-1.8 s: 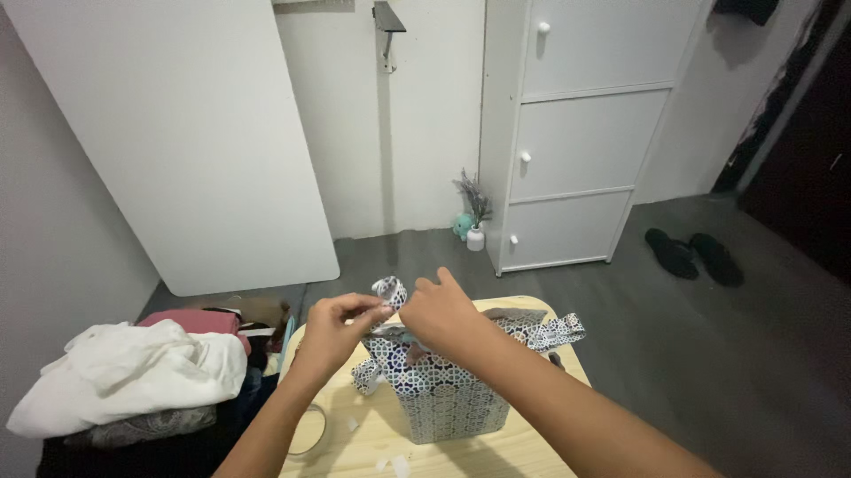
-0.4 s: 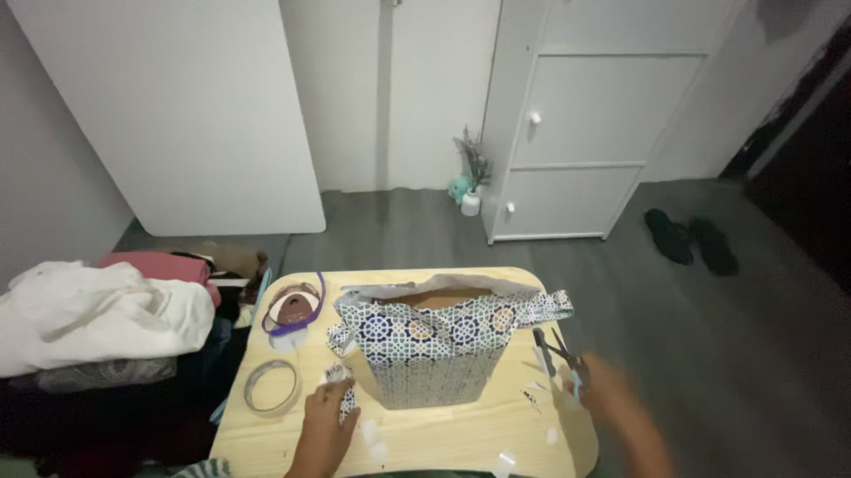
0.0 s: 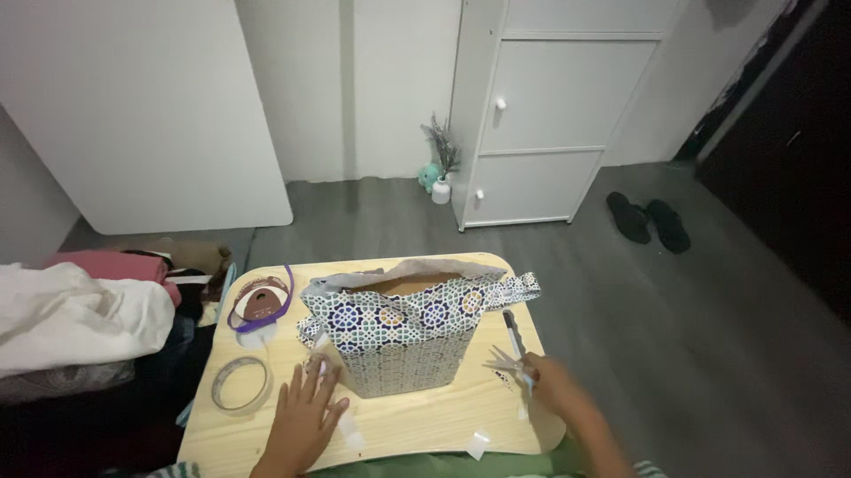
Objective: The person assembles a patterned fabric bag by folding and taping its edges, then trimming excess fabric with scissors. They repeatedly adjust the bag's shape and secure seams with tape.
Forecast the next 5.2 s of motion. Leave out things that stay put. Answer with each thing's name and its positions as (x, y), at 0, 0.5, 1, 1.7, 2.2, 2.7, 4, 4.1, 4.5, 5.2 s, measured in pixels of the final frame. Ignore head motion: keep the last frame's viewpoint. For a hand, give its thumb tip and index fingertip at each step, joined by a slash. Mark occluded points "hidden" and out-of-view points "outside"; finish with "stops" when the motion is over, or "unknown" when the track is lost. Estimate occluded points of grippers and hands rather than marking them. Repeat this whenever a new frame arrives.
cardboard box in patterned wrapping paper: (399, 329) (399, 329) (399, 329) (399, 329) (399, 329) (399, 329) (406, 309) (403, 308) (409, 319) (411, 324)
light blue scissors: (519, 370) (523, 353) (548, 399) (523, 397) (517, 384) (519, 377) (530, 376) stops
curled strip of patterned paper: (320, 365) (339, 397) (357, 403) (477, 418) (509, 350) (501, 352) stops
left hand: (347, 404)/(335, 365) (379, 428)/(353, 381) (371, 466)/(352, 371) (464, 432)/(459, 406) (480, 379)/(497, 340) (472, 433)/(475, 415) (462, 351)/(437, 333) (467, 341)/(444, 330) (466, 320)/(458, 322) (408, 273)/(405, 267)
right hand: (533, 384)/(521, 365) (513, 367)/(516, 353) (559, 420)/(565, 403) (525, 425)/(541, 407) (522, 397)/(531, 389) (521, 394)/(534, 373) (486, 293)/(483, 262) (485, 298)/(494, 249) (484, 301)/(490, 263) (493, 290)/(497, 284)

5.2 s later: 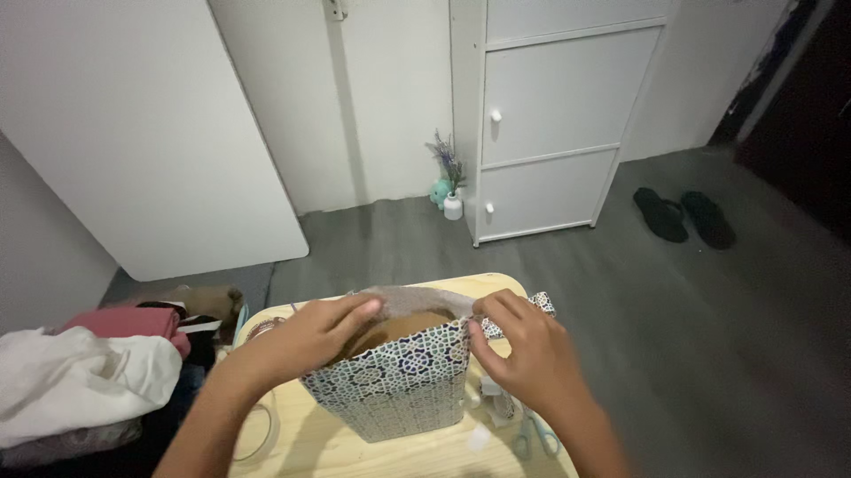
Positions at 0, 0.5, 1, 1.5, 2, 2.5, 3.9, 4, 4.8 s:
cardboard box in patterned wrapping paper: (396, 368) (395, 355) (390, 354) (390, 359) (389, 359) (390, 357) (381, 349) (381, 349) (398, 354)
left hand: (378, 319)/(381, 308) (364, 347)/(363, 321) (389, 390)/(383, 348) (327, 372)/(315, 348) (315, 341)/(306, 337) (347, 335)/(323, 330) (443, 354)/(443, 310) (443, 357)/(440, 312) (408, 339)/(409, 305)
right hand: (473, 328)/(479, 320) (412, 384)/(406, 354) (407, 375)/(397, 343) (399, 383)/(391, 338) (394, 395)/(392, 336) (391, 390)/(393, 336) (472, 324)/(476, 323) (470, 326)/(474, 322) (464, 316)/(477, 275)

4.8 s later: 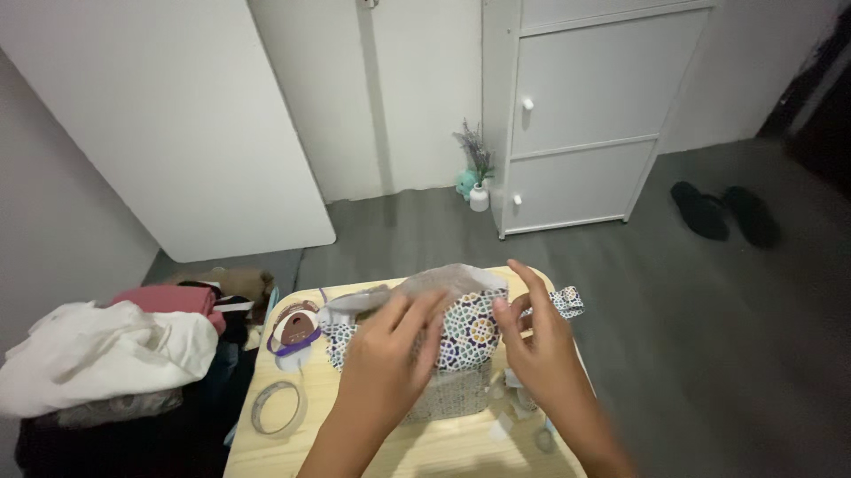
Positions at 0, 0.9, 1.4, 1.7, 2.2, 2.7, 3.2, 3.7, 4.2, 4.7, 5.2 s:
light blue scissors: (544, 430) (546, 410) (549, 408) (559, 400) (543, 405) (522, 455) (579, 445) outside outside outside outside
roll of double-sided tape: (278, 408) (270, 411) (327, 401) (356, 399) (399, 450) (411, 452) (436, 453) (444, 462) (443, 470) outside outside
left hand: (441, 326)/(443, 293) (307, 398)/(289, 371) (334, 408)/(315, 382) (370, 411)/(352, 393) (399, 437)/(400, 436) (430, 441)/(419, 406) (463, 454)/(445, 415) (430, 436)/(432, 427) (444, 450)/(436, 428) (438, 449)/(438, 428) (441, 451)/(440, 442)
right hand: (496, 307)/(510, 267) (537, 419)/(557, 401) (533, 410)/(555, 386) (550, 410)/(571, 387) (546, 423)/(536, 399) (536, 471)/(515, 435) (587, 474)/(597, 438) outside/(504, 448) outside/(491, 455) outside/(488, 462) outside/(493, 475)

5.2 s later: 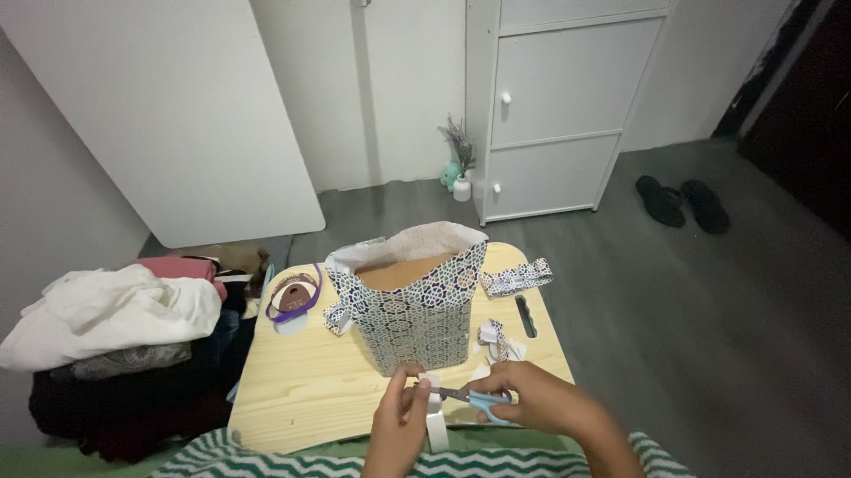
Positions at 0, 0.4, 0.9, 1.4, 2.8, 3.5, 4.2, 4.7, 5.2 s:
light blue scissors: (476, 400) (481, 384) (458, 400) stops
roll of double-sided tape: (435, 425) (425, 425) (399, 420) (412, 416) (267, 380) stops
folded strip of patterned paper: (339, 319) (339, 319) (339, 319) (339, 319) (339, 319) (339, 316) (342, 322) (340, 337) (338, 347)
small piece of white tape: hidden (412, 367) (358, 347) (411, 339) (447, 340) (444, 343) (444, 349) (413, 389) (323, 356)
left hand: (425, 381)/(425, 376) (405, 380)/(400, 361) (380, 388)/(353, 351) (405, 397)/(395, 361) (329, 355)/(337, 300) (345, 359)/(352, 312) (321, 371)/(370, 342) (327, 390)/(350, 350) (315, 368)/(277, 325)
right hand: (491, 416)/(468, 395) (500, 405)/(489, 387) (470, 395)/(471, 391) (454, 387)/(452, 380) (455, 345)/(451, 334) (449, 350)/(446, 338) (448, 353)/(445, 343) (422, 394)/(413, 383) (364, 346)/(349, 383)

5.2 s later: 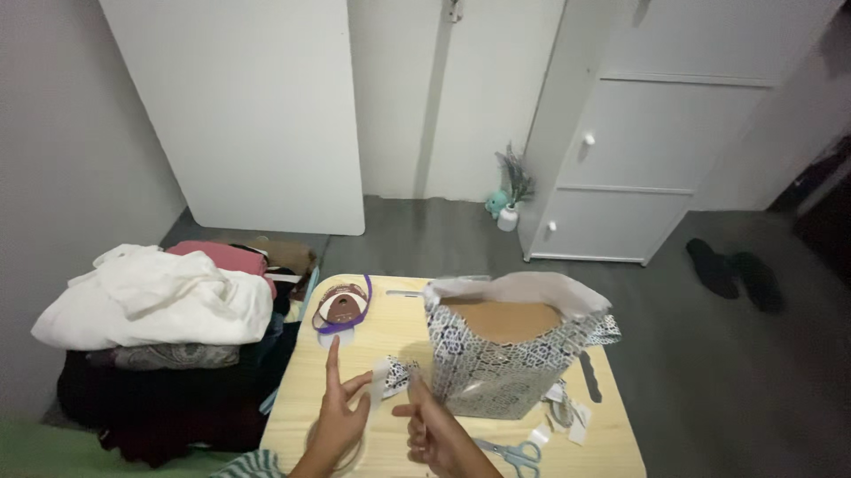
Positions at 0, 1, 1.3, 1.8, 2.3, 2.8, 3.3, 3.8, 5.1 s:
cardboard box in patterned wrapping paper: (505, 348) (505, 348) (505, 348) (505, 348) (505, 348) (505, 348) (505, 348) (497, 329) (500, 336)
roll of double-sided tape: (336, 449) (336, 449) (346, 428) (386, 430) (395, 439) (385, 421) (386, 405) (388, 389) (388, 389)
folded strip of patterned paper: (396, 377) (410, 330) (418, 337) stops
small piece of white tape: (378, 384) (378, 366) (371, 369) (384, 392) (397, 413) (409, 435) (551, 314) (545, 313) (503, 352)
left hand: (368, 396)/(334, 341) (377, 384)/(365, 327) (373, 388)/(360, 324) (327, 393)/(337, 338) (379, 418)/(396, 395) (375, 402)/(378, 390) (517, 360)/(512, 298) (498, 368)/(512, 344) (490, 375)/(494, 357)
right hand: (420, 379)/(396, 416) (389, 388)/(399, 362) (363, 429)/(389, 419) (403, 421)/(409, 416) (405, 427)/(415, 418) (389, 427)/(406, 401) (565, 326)/(571, 302) (558, 317)/(561, 305) (518, 348)/(528, 321)

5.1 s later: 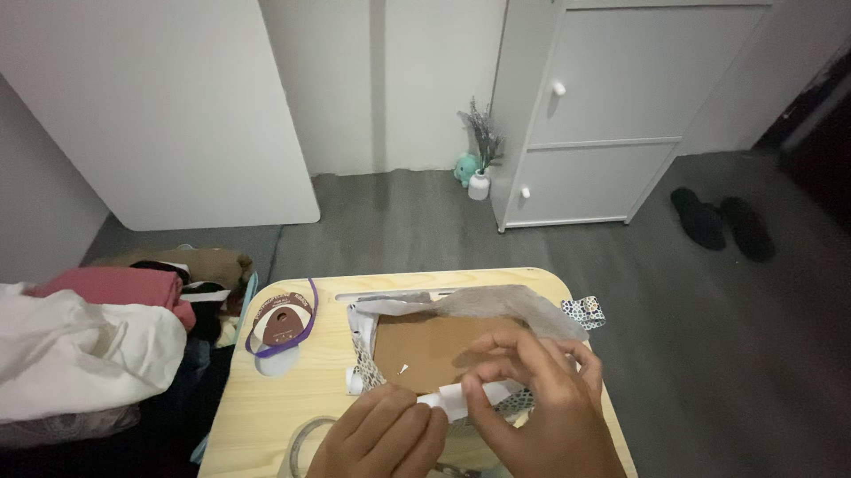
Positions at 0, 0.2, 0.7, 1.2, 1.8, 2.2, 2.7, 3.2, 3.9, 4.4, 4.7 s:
left hand: (434, 433)/(437, 412) (427, 433)/(435, 412) (433, 426)/(446, 406) (431, 432)/(446, 399) (432, 427)/(449, 395) (450, 411)/(446, 393) (451, 420)/(448, 407) (432, 429)/(433, 423) (448, 392)/(448, 390) (454, 403)/(451, 395) (454, 410)/(450, 409)
right hand: (472, 388)/(484, 350) (471, 388)/(482, 355) (471, 410)/(463, 387) (527, 388)/(492, 331) (470, 416)/(470, 393) (475, 445)/(477, 425) (473, 442)/(475, 426) (471, 419)/(467, 407) (474, 406)/(493, 409) stops

